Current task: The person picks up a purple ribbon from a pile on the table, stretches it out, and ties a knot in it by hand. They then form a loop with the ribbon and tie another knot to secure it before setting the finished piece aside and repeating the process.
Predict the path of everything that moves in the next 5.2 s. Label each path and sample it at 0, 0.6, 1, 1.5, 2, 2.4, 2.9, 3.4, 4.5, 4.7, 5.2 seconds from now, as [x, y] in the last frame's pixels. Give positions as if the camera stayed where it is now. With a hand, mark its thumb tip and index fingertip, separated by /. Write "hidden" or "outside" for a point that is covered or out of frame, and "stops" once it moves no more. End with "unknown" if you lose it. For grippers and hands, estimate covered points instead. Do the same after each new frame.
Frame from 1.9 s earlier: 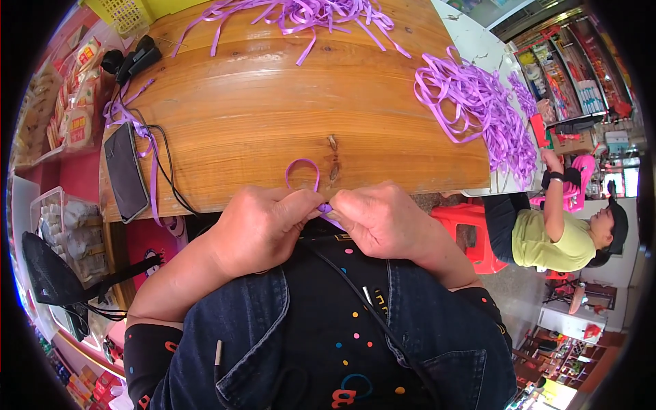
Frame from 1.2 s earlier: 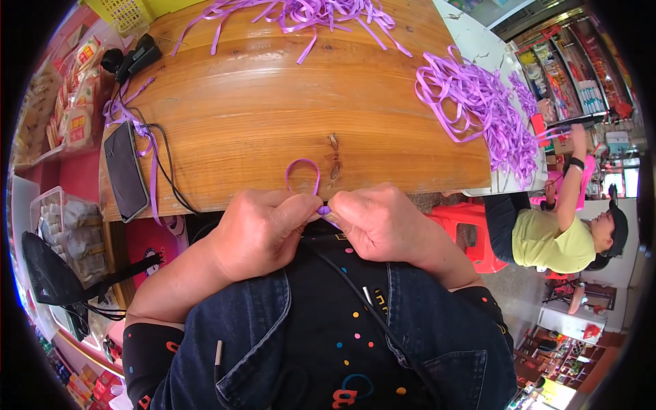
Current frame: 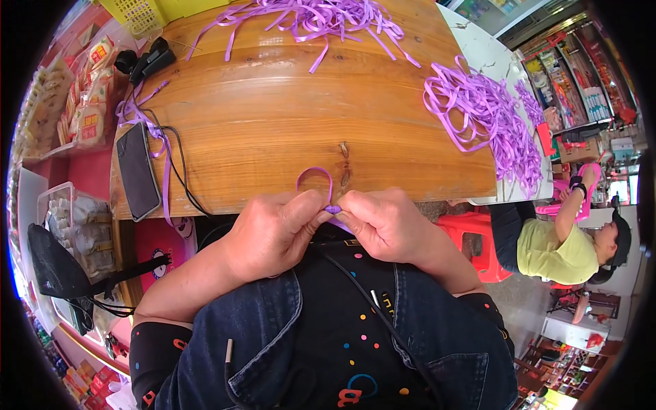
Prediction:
purple ribbon: [332, 209] [333, 214] [329, 221] [327, 234] [326, 252] [325, 254] [325, 262] [324, 250] hidden hidden hidden
left hand: [326, 215]/[315, 215] [319, 223]/[312, 221] [313, 231]/[318, 223] [306, 242]/[314, 237] [303, 258]/[312, 253] [307, 262]/[312, 257] [304, 266]/[311, 265] [309, 260]/[311, 253] [334, 139]/[336, 123] [326, 69]/[329, 67] [307, 50]/[314, 57]
right hand: [339, 217]/[351, 217] [343, 223]/[353, 220] [339, 228]/[344, 225] [338, 238]/[349, 241] [339, 260]/[349, 256] [338, 261]/[352, 256] [336, 269]/[348, 264] [330, 258]/[342, 253] [402, 145]/[394, 140] [396, 138]/[389, 133] [337, 58]/[339, 44]

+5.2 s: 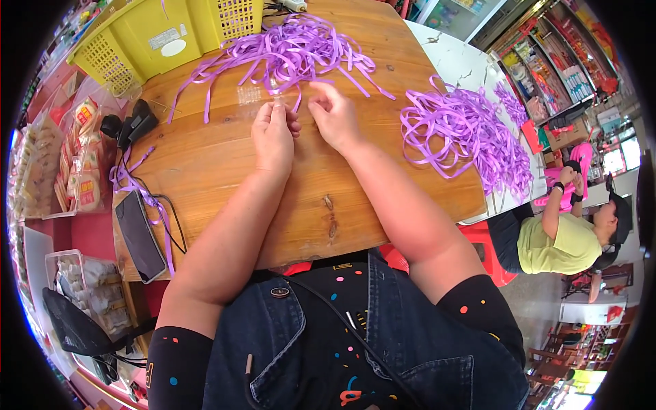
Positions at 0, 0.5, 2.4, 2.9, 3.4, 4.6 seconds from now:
purple ribbon: hidden hidden [198, 47] [313, 112] [303, 107] [317, 90]
right hand: [312, 105]/[312, 89] [311, 81]/[314, 75] [290, 141]/[285, 136] [319, 99]/[310, 88] [310, 110]/[307, 108] [357, 84]/[353, 77]

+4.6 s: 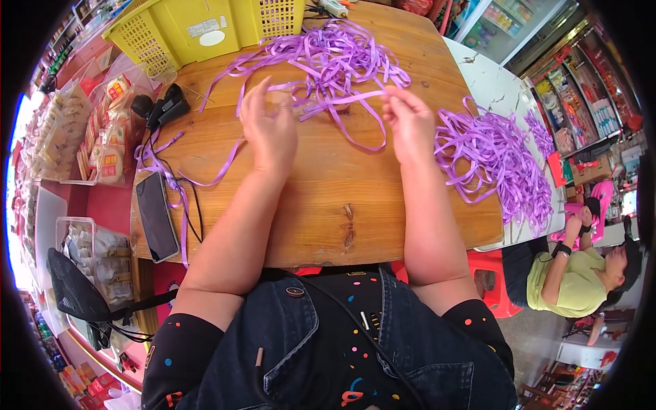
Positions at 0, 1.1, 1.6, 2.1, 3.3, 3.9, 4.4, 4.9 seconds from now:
purple ribbon: [351, 98] [348, 115] [343, 123] [340, 126] [338, 123] [358, 145] [362, 144] [341, 125]
left hand: [279, 91]/[270, 81] [333, 128]/[329, 123] [345, 124]/[345, 118] [344, 126]/[346, 127] [339, 124]/[343, 130] [353, 127]/[353, 131] [356, 124]/[353, 129] [344, 123]/[345, 118]
right hand: [390, 97]/[387, 90] [396, 95]/[394, 87] [347, 114]/[350, 123] [348, 113]/[353, 130] [351, 127]/[349, 126] [361, 120]/[364, 132] [366, 122]/[363, 121] [352, 124]/[354, 126]

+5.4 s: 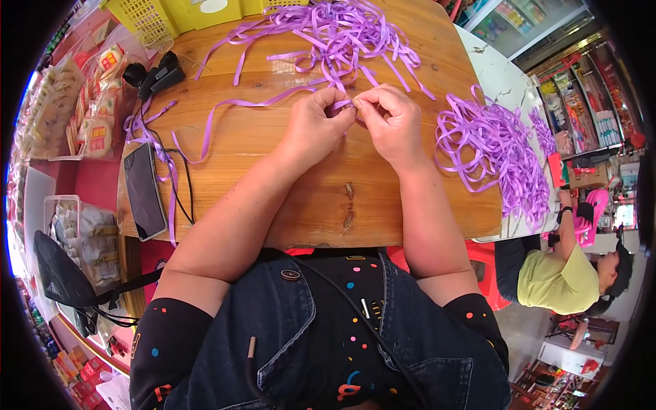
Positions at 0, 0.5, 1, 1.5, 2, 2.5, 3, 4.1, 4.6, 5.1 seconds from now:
left hand: [355, 109]/[351, 107] [349, 104]/[349, 106] [351, 101]/[355, 100] [351, 97]/[350, 101] [347, 98]/[348, 104] [345, 93]/[347, 101] [349, 95]/[351, 98] [341, 93]/[341, 97] [341, 92]/[342, 94] [345, 94]/[346, 98]

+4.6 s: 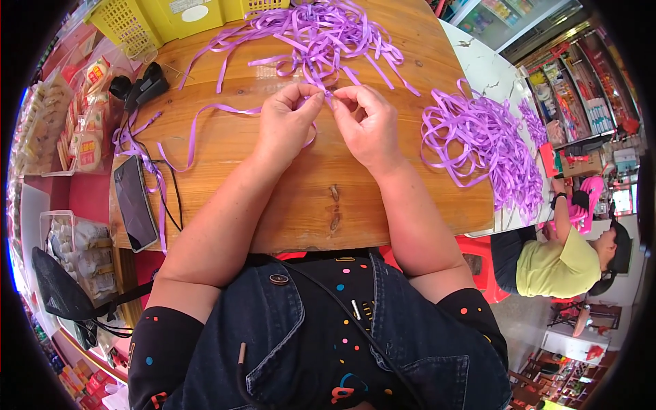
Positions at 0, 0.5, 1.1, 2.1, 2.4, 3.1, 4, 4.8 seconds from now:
purple ribbon: [328, 94] [333, 99] [335, 101] [331, 104] [332, 103] [351, 92] [322, 89] [319, 71]
left hand: [322, 94]/[324, 96] [326, 96]/[327, 100] [328, 99]/[330, 103] [330, 104]/[329, 109] [330, 106]/[332, 112] [321, 102]/[323, 106] [318, 95]/[326, 90] [255, 64]/[256, 67]
right hand: [338, 99]/[339, 95] [343, 100]/[342, 99] [347, 98]/[348, 99] [342, 108]/[343, 102] [345, 106]/[345, 103] [428, 81]/[429, 76] [322, 105]/[324, 107] [383, 80]/[386, 78]

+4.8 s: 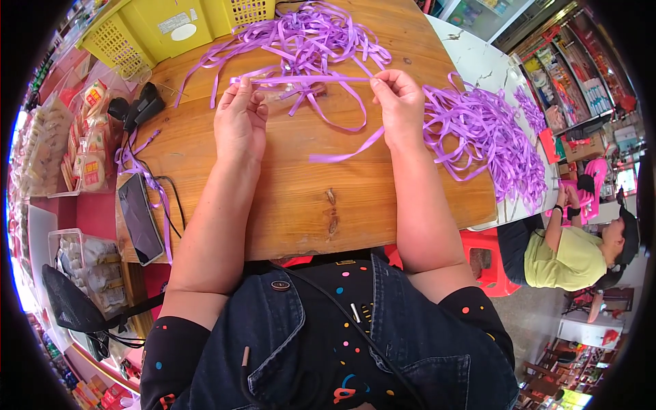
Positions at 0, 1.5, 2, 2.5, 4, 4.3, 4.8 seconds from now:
purple ribbon: [305, 79] [304, 91] [288, 93] stops
left hand: [244, 78]/[244, 80] [263, 83]/[266, 86] [316, 109]/[319, 108] [306, 104]/[310, 109] [315, 108]/[316, 115] [318, 110]/[322, 114] [317, 114]/[317, 113]
right hand: [370, 81]/[372, 78] [347, 97]/[343, 95] [323, 110]/[318, 106] [322, 114]/[318, 99] [327, 108]/[326, 105] [332, 103]/[332, 103] [326, 110]/[324, 106]

